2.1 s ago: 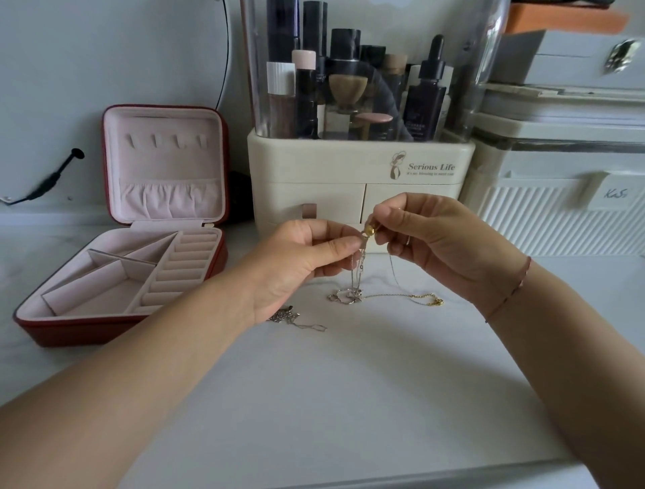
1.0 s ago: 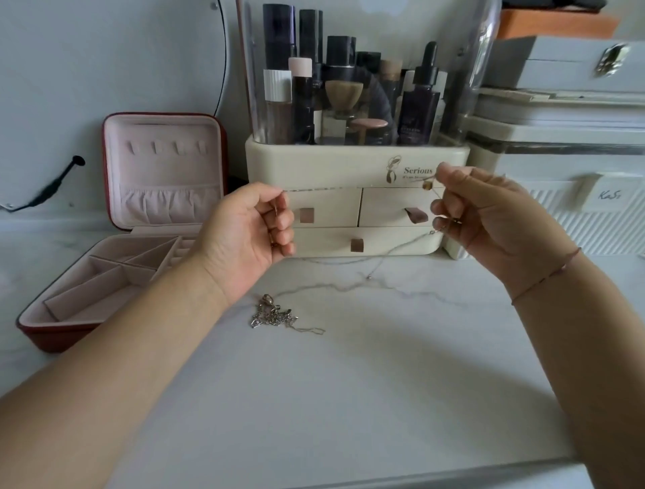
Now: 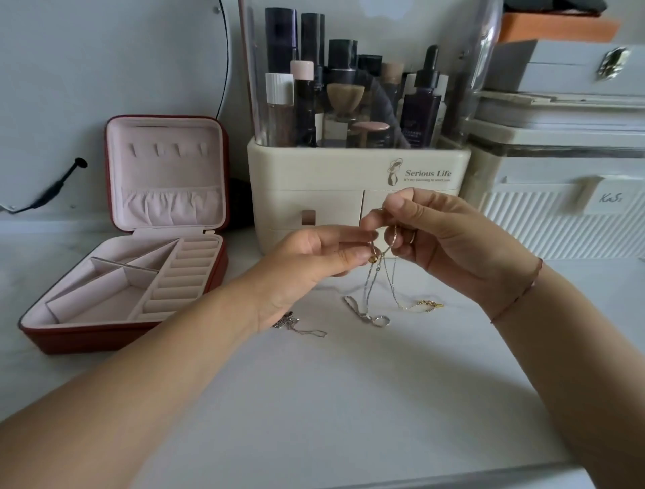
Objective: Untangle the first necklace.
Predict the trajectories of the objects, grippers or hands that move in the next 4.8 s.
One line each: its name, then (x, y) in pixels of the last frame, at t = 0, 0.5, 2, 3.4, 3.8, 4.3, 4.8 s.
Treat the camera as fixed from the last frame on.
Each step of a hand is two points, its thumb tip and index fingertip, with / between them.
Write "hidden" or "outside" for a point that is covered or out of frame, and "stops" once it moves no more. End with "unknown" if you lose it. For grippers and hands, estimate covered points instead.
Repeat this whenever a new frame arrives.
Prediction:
tangled gold and silver necklaces: (375, 277) (366, 271) (370, 274) (384, 258) (387, 238) (376, 272) (378, 274)
left hand: (370, 254)/(380, 240) (351, 236)/(349, 227) (372, 251)/(371, 254) (349, 268)/(350, 266) (340, 247)/(343, 261) (359, 251)/(363, 252) (355, 244)/(360, 249)
right hand: (388, 201)/(387, 214) (382, 215)/(389, 222) (379, 208)/(364, 216) (428, 175)/(419, 179) (439, 164)/(430, 167) (379, 219)/(365, 226) (369, 225)/(362, 232)

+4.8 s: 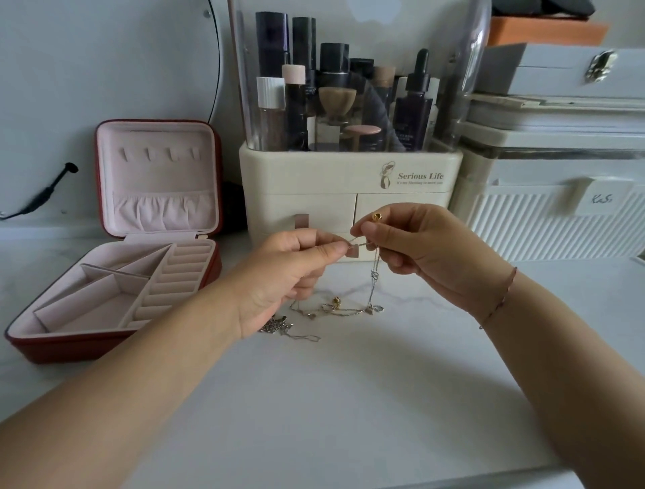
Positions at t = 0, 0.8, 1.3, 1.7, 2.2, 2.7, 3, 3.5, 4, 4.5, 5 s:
tangled gold and silver necklaces: (371, 277) (365, 266) (373, 267) (395, 250) (393, 270) (374, 282) (368, 279) (374, 272) (368, 284) stops
left hand: (347, 248)/(353, 253) (330, 229)/(345, 237) (309, 207)/(305, 223) (277, 182)/(271, 199) (344, 246)/(351, 254) (373, 266)/(376, 263) (355, 251)/(356, 254) (353, 252)/(336, 254) (376, 257)/(378, 270) (353, 249)/(360, 259) (356, 260)/(364, 255)
right hand: (362, 229)/(354, 236) (394, 195)/(385, 205) (395, 193)/(395, 207) (428, 176)/(420, 186) (387, 203)/(395, 217) (357, 228)/(355, 235) (357, 230)/(352, 231) (374, 210)/(371, 217) (347, 224)/(345, 231) (346, 224)/(344, 226) (352, 221)/(348, 223)

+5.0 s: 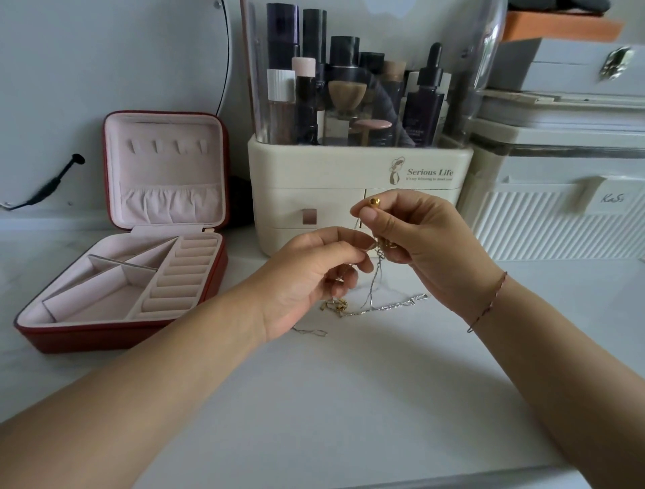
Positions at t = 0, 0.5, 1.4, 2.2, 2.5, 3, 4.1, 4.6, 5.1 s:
tangled gold and silver necklaces: (373, 280) (368, 280) (366, 279) (360, 278) (364, 273) (352, 278) (361, 271) (360, 272) (356, 274)
left hand: (365, 255)/(373, 251) (370, 248)/(369, 254) (373, 249)/(370, 250) (346, 229)/(356, 234) (333, 226)/(340, 232) (343, 222)/(354, 226) (343, 231)/(337, 223) (345, 241)/(349, 228) (357, 239)/(363, 242)
right hand: (363, 216)/(357, 218) (356, 221)/(351, 224) (354, 223)/(351, 229) (356, 247)/(350, 234) (374, 228)/(376, 217) (368, 230)/(363, 225) (361, 247)/(355, 252) (368, 217)/(373, 255) (367, 219)/(366, 255)

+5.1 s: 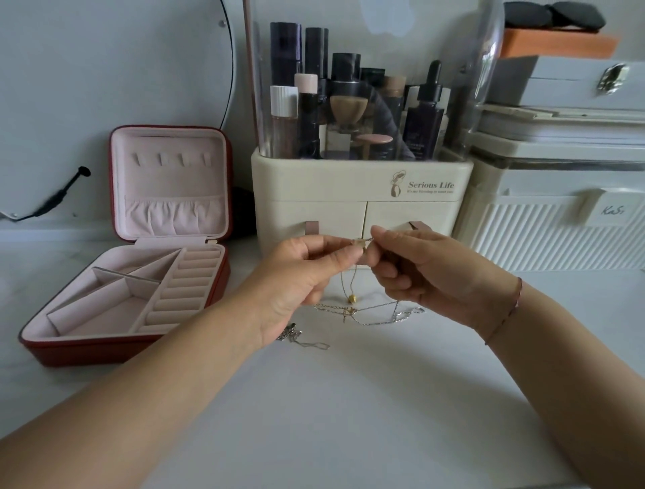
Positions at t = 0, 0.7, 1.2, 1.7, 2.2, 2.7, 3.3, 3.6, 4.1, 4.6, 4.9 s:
tangled gold and silver necklaces: (358, 286) (352, 281) (356, 286) (343, 288) (351, 286) (367, 276) (384, 260) (395, 249) (438, 263) (431, 290) (420, 288)
left hand: (359, 252)/(365, 255) (334, 225)/(337, 251) (359, 253)/(361, 250) (353, 245)/(346, 259) (348, 243)/(361, 253) (346, 241)/(359, 251) (298, 200)/(318, 192) (292, 199)/(313, 192) (297, 217)/(315, 204) (340, 264)/(357, 262) (355, 281)/(367, 274)
right hand: (369, 232)/(368, 268) (373, 227)/(368, 252) (369, 228)/(370, 261) (346, 283)/(354, 243) (371, 232)/(367, 227) (405, 203)/(396, 201) (459, 177)/(449, 172) (517, 168)/(511, 157) (561, 177)/(553, 162) (478, 163)/(475, 157) (422, 181)/(420, 179)

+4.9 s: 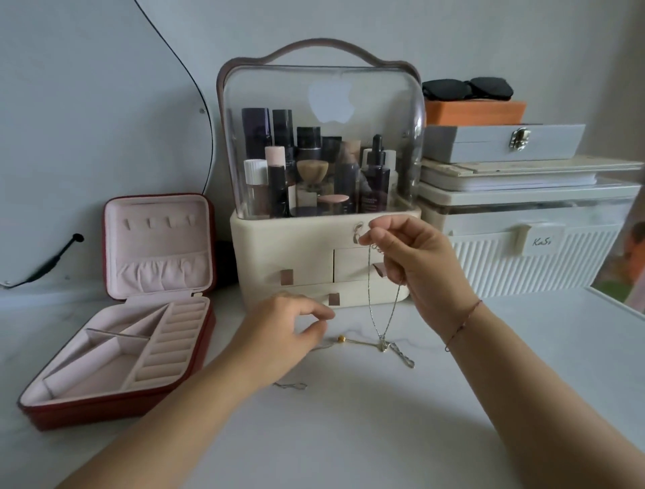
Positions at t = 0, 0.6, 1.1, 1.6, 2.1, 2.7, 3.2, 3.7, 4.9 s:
tangled gold and silver necklaces: (381, 325) (360, 301) (344, 336) (325, 334) (328, 333) (329, 335) (328, 335) (335, 331) (338, 334)
left hand: (327, 321)/(337, 314) (369, 308)/(374, 313) (342, 298)/(351, 304) (333, 285)/(341, 297) (333, 287)/(339, 297) (328, 294)/(336, 299) (331, 292)/(333, 295) (329, 289)/(337, 294) (335, 292)/(337, 293)
right hand: (374, 232)/(372, 231) (368, 183)/(362, 182) (347, 281)/(342, 281) (332, 302)/(336, 308) (331, 301)/(336, 300) (334, 300)/(338, 299) (326, 308)/(329, 307) (333, 305)/(339, 306) (327, 310)/(339, 312)

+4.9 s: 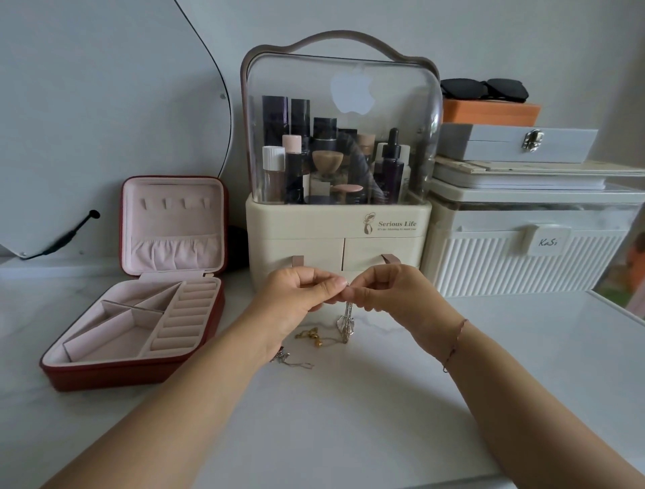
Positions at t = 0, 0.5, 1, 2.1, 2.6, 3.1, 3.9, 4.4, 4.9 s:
tangled gold and silver necklaces: (346, 319) (345, 317) (347, 306) (358, 287) (354, 293) (342, 308) (337, 309) (338, 318) (330, 317)
left hand: (345, 278)/(347, 280) (346, 283)/(351, 281) (317, 256)/(329, 267) (323, 274)/(330, 279) (338, 279)/(349, 271) (320, 254)/(344, 223) (324, 255)/(346, 225) (339, 265)/(369, 241) (320, 253)/(348, 239)
right hand: (337, 294)/(348, 297) (342, 286)/(351, 295) (351, 289)/(361, 289) (434, 220)/(430, 223) (438, 221)/(428, 212) (352, 307)/(341, 307) (354, 282)/(356, 295) (348, 295)/(331, 294) (360, 280)/(361, 284)

